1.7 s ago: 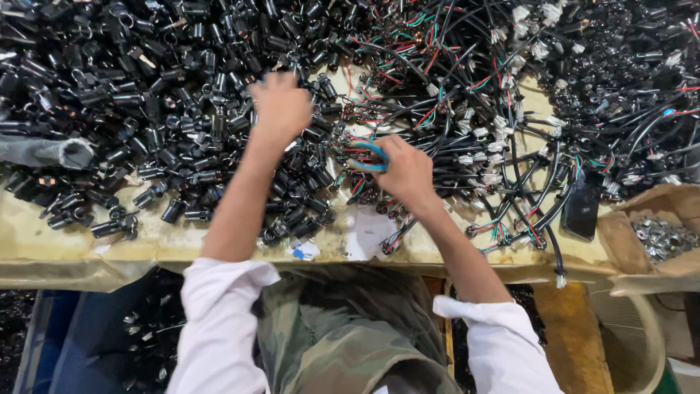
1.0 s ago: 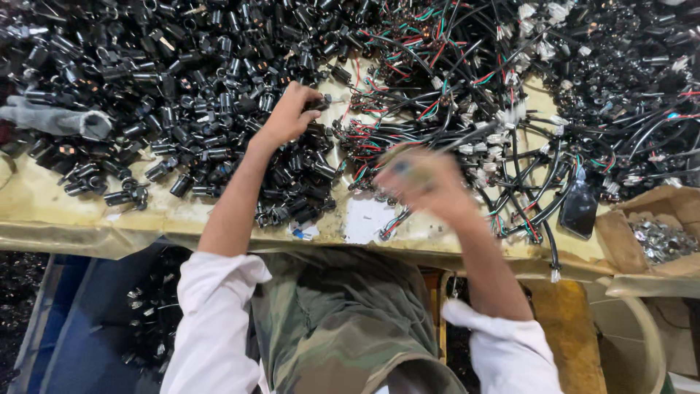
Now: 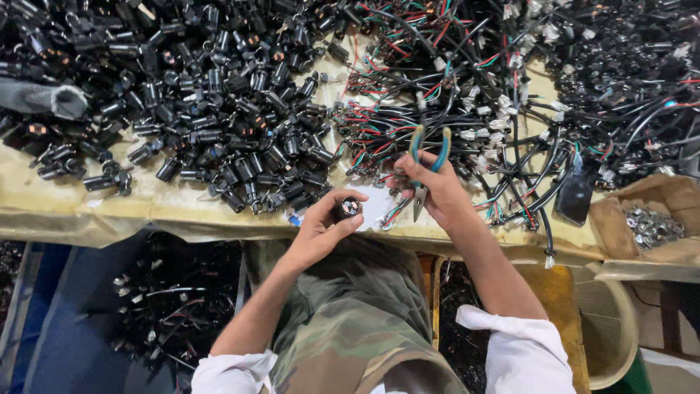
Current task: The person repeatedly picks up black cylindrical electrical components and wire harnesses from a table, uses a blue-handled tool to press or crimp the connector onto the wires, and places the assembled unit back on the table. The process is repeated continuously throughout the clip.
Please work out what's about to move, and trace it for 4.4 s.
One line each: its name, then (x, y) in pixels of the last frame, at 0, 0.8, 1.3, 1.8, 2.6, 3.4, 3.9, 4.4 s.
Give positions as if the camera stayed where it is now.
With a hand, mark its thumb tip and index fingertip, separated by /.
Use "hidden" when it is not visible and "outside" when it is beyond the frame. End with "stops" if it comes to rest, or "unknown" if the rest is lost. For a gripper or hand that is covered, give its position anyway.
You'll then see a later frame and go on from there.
blue-handled pliers: (424, 173) (598, 373) (414, 224) (504, 235) (417, 243) (449, 286) (461, 207) (471, 107)
black cylindrical switch: (349, 208) (337, 277) (311, 184) (316, 202) (346, 247) (377, 308) (334, 300) (311, 288)
black wire harness: (396, 175) (562, 325) hidden hidden hidden hidden hidden hidden
black wire harness: (400, 206) (400, 206) (400, 206) (394, 202) (387, 197) (398, 240) (372, 310) (373, 286)
left hand: (359, 221)/(361, 200) (349, 282)/(347, 267) (321, 189)/(317, 169) (333, 212)/(332, 191) (360, 258)/(364, 239) (399, 316)/(380, 307) (351, 330)/(362, 321) (328, 179)/(323, 142)
right hand: (410, 158)/(403, 165) (573, 328)/(584, 334) (407, 233)/(406, 211) (434, 213)/(450, 201) (379, 246)/(387, 237) (455, 289)/(425, 303) (457, 203)/(440, 224) (451, 103)/(459, 105)

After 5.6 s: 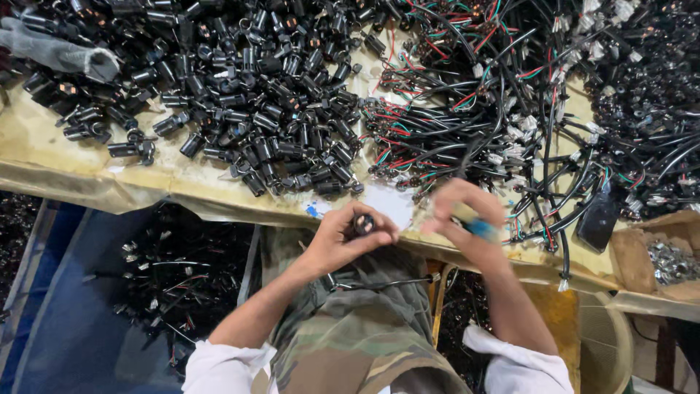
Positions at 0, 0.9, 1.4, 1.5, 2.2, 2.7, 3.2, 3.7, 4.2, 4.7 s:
blue-handled pliers: (474, 227) (440, 261) (477, 266) (499, 203) (387, 200) (421, 205) (477, 252) (435, 266) (470, 250) (375, 172)
black cylindrical switch: (363, 224) (379, 262) (394, 296) (340, 300) (330, 279) (330, 279) hidden hidden hidden hidden
black wire harness: (464, 170) (404, 240) (426, 228) (383, 316) (389, 299) (389, 299) (389, 299) hidden hidden hidden
black cylindrical switch: hidden hidden hidden hidden (335, 182) (361, 215) (380, 238) (378, 266) (402, 305) (340, 283)
black wire harness: hidden hidden hidden hidden hidden hidden (460, 185) (406, 215) (411, 237) (391, 300)
left hand: (387, 241)/(378, 223) (392, 272)/(389, 261) (402, 314)/(395, 296) (351, 321)/(360, 312) (337, 194)/(334, 175) (346, 211)/(371, 211) (392, 250)/(397, 231) (392, 274)/(394, 260) (414, 314)/(403, 300) (346, 294)/(354, 281)
right hand: (418, 225)/(436, 214) (421, 250)/(430, 247) (490, 270)/(456, 271) (449, 197)/(451, 202) (392, 211)/(394, 189) (399, 213)/(411, 207) (411, 249)/(428, 233) (397, 291)/(402, 266) (485, 242)/(456, 273) (377, 175)/(377, 164)

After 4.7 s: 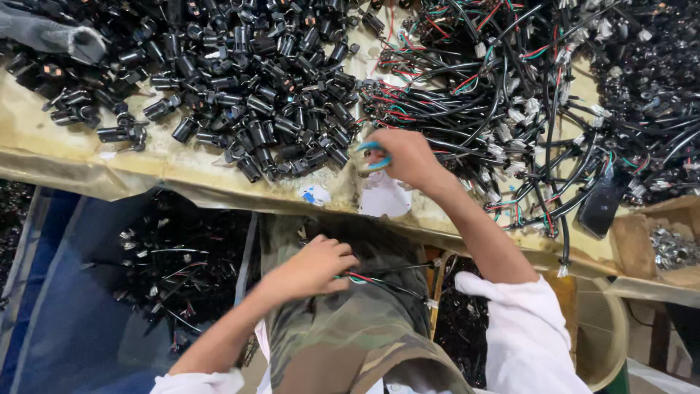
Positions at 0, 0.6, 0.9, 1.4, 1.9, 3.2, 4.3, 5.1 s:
blue-handled pliers: (373, 156) (369, 199) (373, 198) (458, 234) (412, 239) (374, 195) (400, 230) (462, 226)
black cylindrical switch: hidden (343, 137) (350, 172) (372, 232) (372, 254) (335, 261) hidden hidden
black wire harness: hidden hidden hidden (378, 158) (370, 200) (385, 286) hidden hidden
black cylindrical switch: hidden hidden hidden hidden hidden (340, 220) (363, 240) (304, 297)
black wire harness: hidden hidden hidden hidden hidden hidden (381, 191) (368, 331)
left hand: (343, 280)/(350, 268) (340, 152)/(347, 128) (364, 183)/(348, 160) (388, 248)/(386, 235) (384, 266)/(379, 251) (343, 212)/(353, 220) (381, 261)/(372, 244) (326, 317)/(335, 308)
right hand: (374, 159)/(375, 148) (373, 208)/(372, 188) (373, 209)/(378, 192) (411, 236)/(423, 219) (379, 248)/(392, 238) (378, 202)/(375, 185) (370, 230)/(386, 221) (407, 233)/(418, 224)

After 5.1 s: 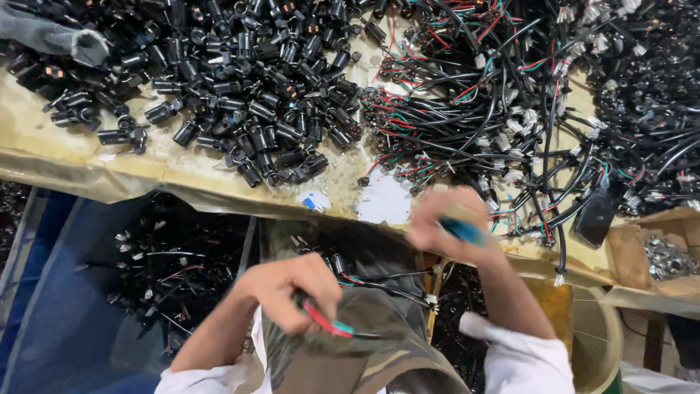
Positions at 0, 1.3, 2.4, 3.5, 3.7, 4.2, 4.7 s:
blue-handled pliers: (462, 230) (379, 196) (443, 212) (404, 249) (394, 228) (463, 299) (385, 142)
black cylindrical switch: (303, 300) (334, 263) hidden hidden hidden hidden hidden
black wire harness: (366, 335) (385, 286) hidden hidden hidden hidden hidden
black cylindrical switch: hidden (349, 160) (345, 196) (374, 266) (358, 243) (385, 302) (334, 260)
black wire harness: hidden hidden (442, 158) (379, 189) (381, 185) (417, 230) (384, 285)
left hand: (324, 320)/(334, 311) (356, 166)/(357, 148) (344, 179)/(350, 191) (385, 282)/(388, 270) (377, 255)/(373, 239) (407, 313)/(397, 300) (332, 284)/(340, 267)
right hand: (407, 236)/(418, 227) (374, 205)/(378, 189) (398, 212)/(417, 204) (383, 275)/(383, 250) (370, 238)/(386, 230) (485, 329)/(434, 307) (395, 147)/(396, 136)

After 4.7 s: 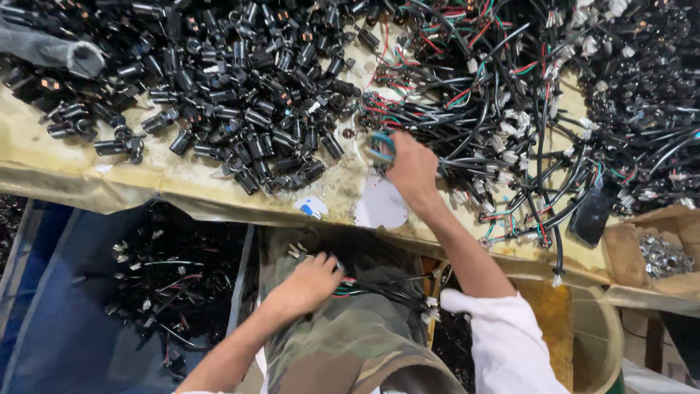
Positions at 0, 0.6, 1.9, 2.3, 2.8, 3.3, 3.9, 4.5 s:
blue-handled pliers: (382, 149) (411, 197) (408, 248) (488, 277) (468, 267) (376, 188) (372, 214) (441, 262)
black cylindrical switch: hidden (335, 127) (371, 267) (390, 296) (394, 297) (336, 274) (323, 289) hidden
black wire harness: hidden (451, 171) (391, 195) (432, 220) (408, 233) (386, 291) (380, 296) hidden
black cylindrical switch: hidden hidden hidden hidden hidden hidden (330, 186) (372, 254)
left hand: (332, 290)/(339, 273) (336, 151)/(345, 134) (387, 281)/(386, 267) (405, 308)/(400, 290) (410, 308)/(396, 295) (333, 296)/(348, 272) (336, 197)/(330, 177) (380, 269)/(388, 246)
right hand: (391, 154)/(392, 143) (390, 196)/(399, 196) (381, 272)/(384, 258) (535, 293)/(465, 280) (491, 281)/(449, 279) (380, 182)/(379, 174) (389, 227)/(382, 204) (397, 258)/(406, 242)

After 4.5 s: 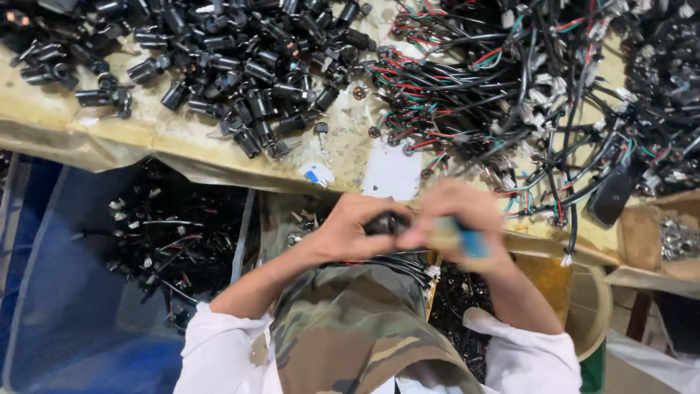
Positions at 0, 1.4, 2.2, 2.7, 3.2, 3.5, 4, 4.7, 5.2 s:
blue-handled pliers: (459, 239) (559, 102) (394, 171) (414, 229) (485, 249) (479, 172) (589, 114) (394, 188) (390, 182)
black cylindrical switch: (383, 225) (344, 243) (332, 238) hidden hidden hidden hidden hidden hidden
black wire harness: (465, 170) (391, 262) (384, 264) hidden hidden hidden hidden hidden hidden
black cylindrical switch: hidden hidden (349, 165) (376, 240) (401, 271) (321, 292) (341, 253) hidden hidden
black wire harness: hidden (469, 152) (416, 162) (377, 169) (406, 201) (367, 315) (394, 275) hidden hidden
black cylindrical switch: hidden hidden hidden hidden hidden hidden hidden (344, 70) (374, 168)
black wire harness: hidden hidden hidden hidden hidden hidden (478, 158) (466, 135) (466, 135)
left hand: (390, 241)/(400, 217) (343, 259)/(357, 238) (370, 179)/(355, 158) (391, 260)/(391, 245) (418, 283)/(410, 268) (330, 315)/(345, 310) (371, 117)/(364, 111) (356, 84)/(346, 58) (384, 185)/(382, 154)
right hand: (412, 231)/(423, 215) (541, 88)/(550, 86) (390, 179)/(393, 162) (385, 241)/(385, 231) (503, 260)/(455, 265) (443, 166)/(459, 175) (553, 103)/(562, 112) (392, 190)/(394, 175) (390, 194)/(394, 172)

